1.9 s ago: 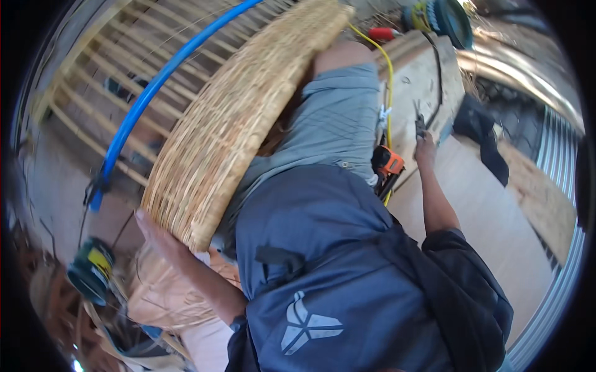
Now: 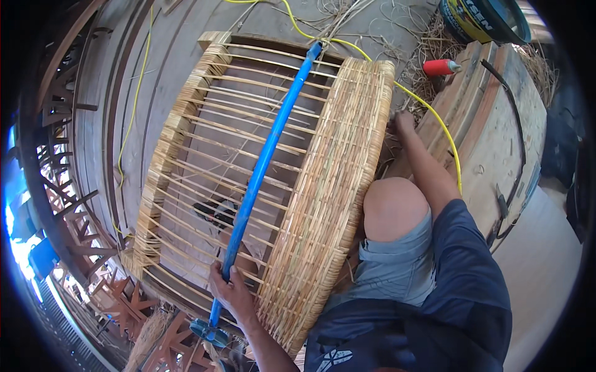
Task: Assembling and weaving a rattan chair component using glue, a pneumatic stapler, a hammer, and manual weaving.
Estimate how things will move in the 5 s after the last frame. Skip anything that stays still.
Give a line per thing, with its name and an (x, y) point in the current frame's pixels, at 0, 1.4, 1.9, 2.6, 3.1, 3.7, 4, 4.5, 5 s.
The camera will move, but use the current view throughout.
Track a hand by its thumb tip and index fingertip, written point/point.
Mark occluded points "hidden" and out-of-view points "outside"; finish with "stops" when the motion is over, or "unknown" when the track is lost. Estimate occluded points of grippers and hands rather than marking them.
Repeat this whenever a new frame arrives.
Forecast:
woven rattan chair frame with blue pipe: (265, 191) (255, 224) (243, 229) (248, 226) (249, 232) (262, 248) stops
long thin rattan strip: hidden hidden (342, 49) hidden hidden (483, 208) (357, 359) outside outside
left hand: (229, 271)/(217, 267) (213, 273)/(202, 270) (213, 285)/(204, 280) (231, 304)/(215, 299) (240, 315)/(222, 311) (267, 356)/(255, 352) outside/(338, 371) outside outside
right hand: (391, 116)/(391, 115) (303, 61)/(303, 59) (375, 40)/(382, 39) unknown

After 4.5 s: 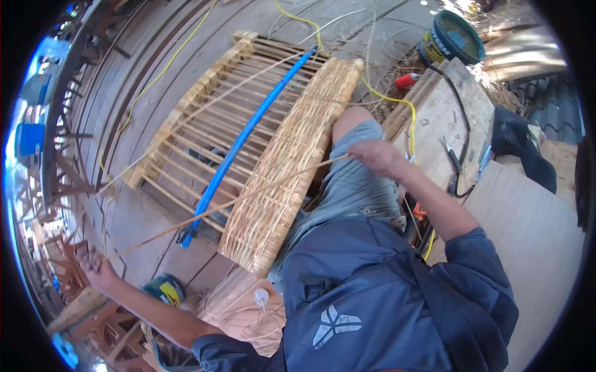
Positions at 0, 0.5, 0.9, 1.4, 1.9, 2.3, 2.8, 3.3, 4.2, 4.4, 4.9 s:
long thin rattan strip: (223, 205) (196, 328) (209, 289) (219, 278) (224, 270) (219, 274) (221, 278) (223, 281) (171, 324) (203, 339) (273, 333)
left hand: (82, 256)/(82, 257) outside (150, 322)/(145, 316) (195, 277)/(191, 274) (218, 287)/(218, 288) (213, 289)/(215, 292) (217, 292)/(219, 291) (216, 298)/(219, 298) (178, 329)/(180, 326) (185, 336)/(186, 335) (150, 316)/(137, 315)
right hand: (361, 159)/(353, 154) (330, 136)/(327, 133) (249, 239)/(251, 237) (235, 272)/(236, 268) (240, 238)/(246, 233) (238, 220)/(246, 218) (232, 232)/(238, 230) (245, 190)/(252, 189) (174, 270)/(173, 273) (176, 153)/(180, 158) (208, 178)/(209, 178)

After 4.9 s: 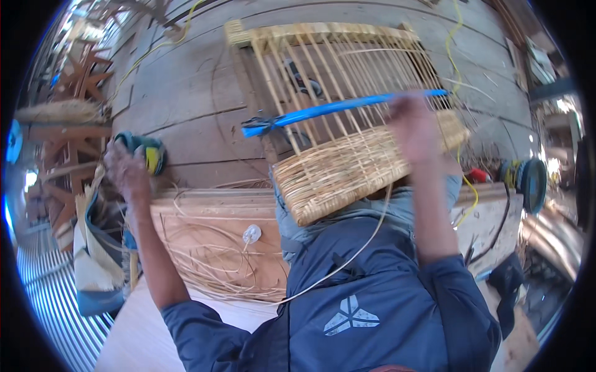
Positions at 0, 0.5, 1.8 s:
long thin rattan strip: (326, 277) (337, 126) (268, 182)
left hand: (139, 157)/(125, 144) (295, 150)/(286, 153) (222, 191)/(220, 206)
right hand: (409, 97)/(406, 97) (403, 102)/(394, 108) (442, 127)/(441, 127)

